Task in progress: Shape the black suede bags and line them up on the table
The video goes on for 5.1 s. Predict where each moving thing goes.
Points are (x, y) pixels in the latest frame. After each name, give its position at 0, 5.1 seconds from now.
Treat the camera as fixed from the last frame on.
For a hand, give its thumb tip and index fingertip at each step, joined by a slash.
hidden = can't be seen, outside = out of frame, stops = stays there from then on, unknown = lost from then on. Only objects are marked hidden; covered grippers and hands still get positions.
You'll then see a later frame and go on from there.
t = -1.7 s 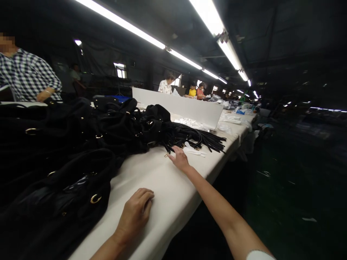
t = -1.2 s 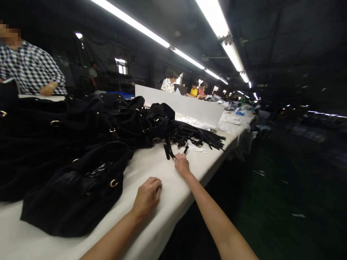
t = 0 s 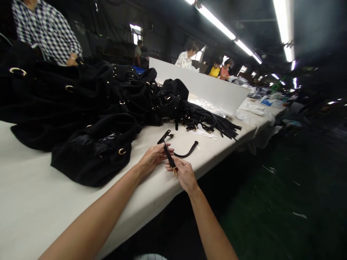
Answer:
long black shoulder strap with gold buckle: (170, 159) (169, 188)
left hand: (166, 143)/(171, 145) (174, 188)/(177, 192)

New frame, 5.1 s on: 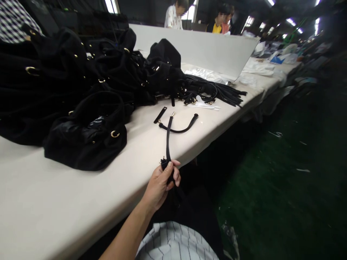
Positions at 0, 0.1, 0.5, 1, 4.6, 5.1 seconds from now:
long black shoulder strap with gold buckle: (169, 162) (169, 164) (170, 171) (174, 163) (219, 210) (250, 236)
left hand: (173, 161)/(179, 165) (176, 164)/(181, 168) (176, 170)/(180, 174) (180, 165)/(184, 169) unknown

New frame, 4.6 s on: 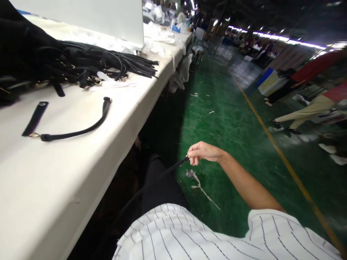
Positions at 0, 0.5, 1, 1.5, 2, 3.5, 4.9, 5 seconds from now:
long black shoulder strap with gold buckle: (160, 177) (172, 184) (164, 175) (139, 196) (140, 191) (156, 181) (149, 217) (143, 221)
right hand: (187, 156)/(188, 158) (186, 195)/(180, 199) (196, 156)/(196, 154) (146, 200)/(135, 193) (155, 180)/(150, 178) (186, 152)/(186, 147) (159, 186)/(161, 194) (149, 197)/(153, 207)

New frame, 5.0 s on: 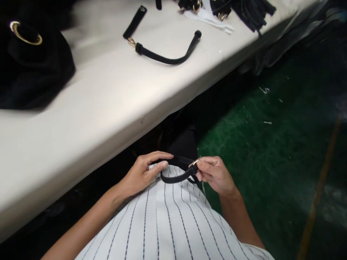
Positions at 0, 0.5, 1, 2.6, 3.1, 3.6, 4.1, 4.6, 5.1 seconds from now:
long black shoulder strap with gold buckle: (182, 173) (181, 174) (183, 167) (177, 150) (176, 144) (176, 137) (184, 147) (176, 157) (171, 157)
left hand: (167, 163)/(172, 157) (185, 180)/(179, 174) (174, 163)/(180, 173) (175, 165)/(179, 172) unknown
right hand: (198, 162)/(193, 170) (184, 175)/(179, 173) (201, 182)/(192, 177) (182, 157)/(179, 162) unknown

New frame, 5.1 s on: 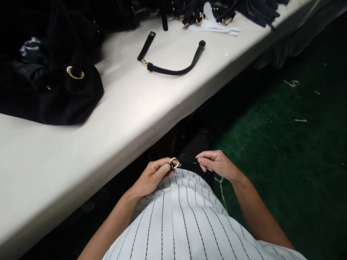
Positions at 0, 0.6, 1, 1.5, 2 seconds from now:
long black shoulder strap with gold buckle: (182, 161) (182, 167) (181, 171) (177, 162) (176, 162)
left hand: (172, 163)/(179, 167) (174, 167)/(179, 175) (177, 170)/(181, 178) (174, 165)/(179, 157) (163, 160)/(169, 154)
right hand: (197, 160)/(194, 162) (192, 163)/(191, 169) (185, 166)/(184, 170) (181, 159)/(176, 152) (191, 160)/(187, 163)

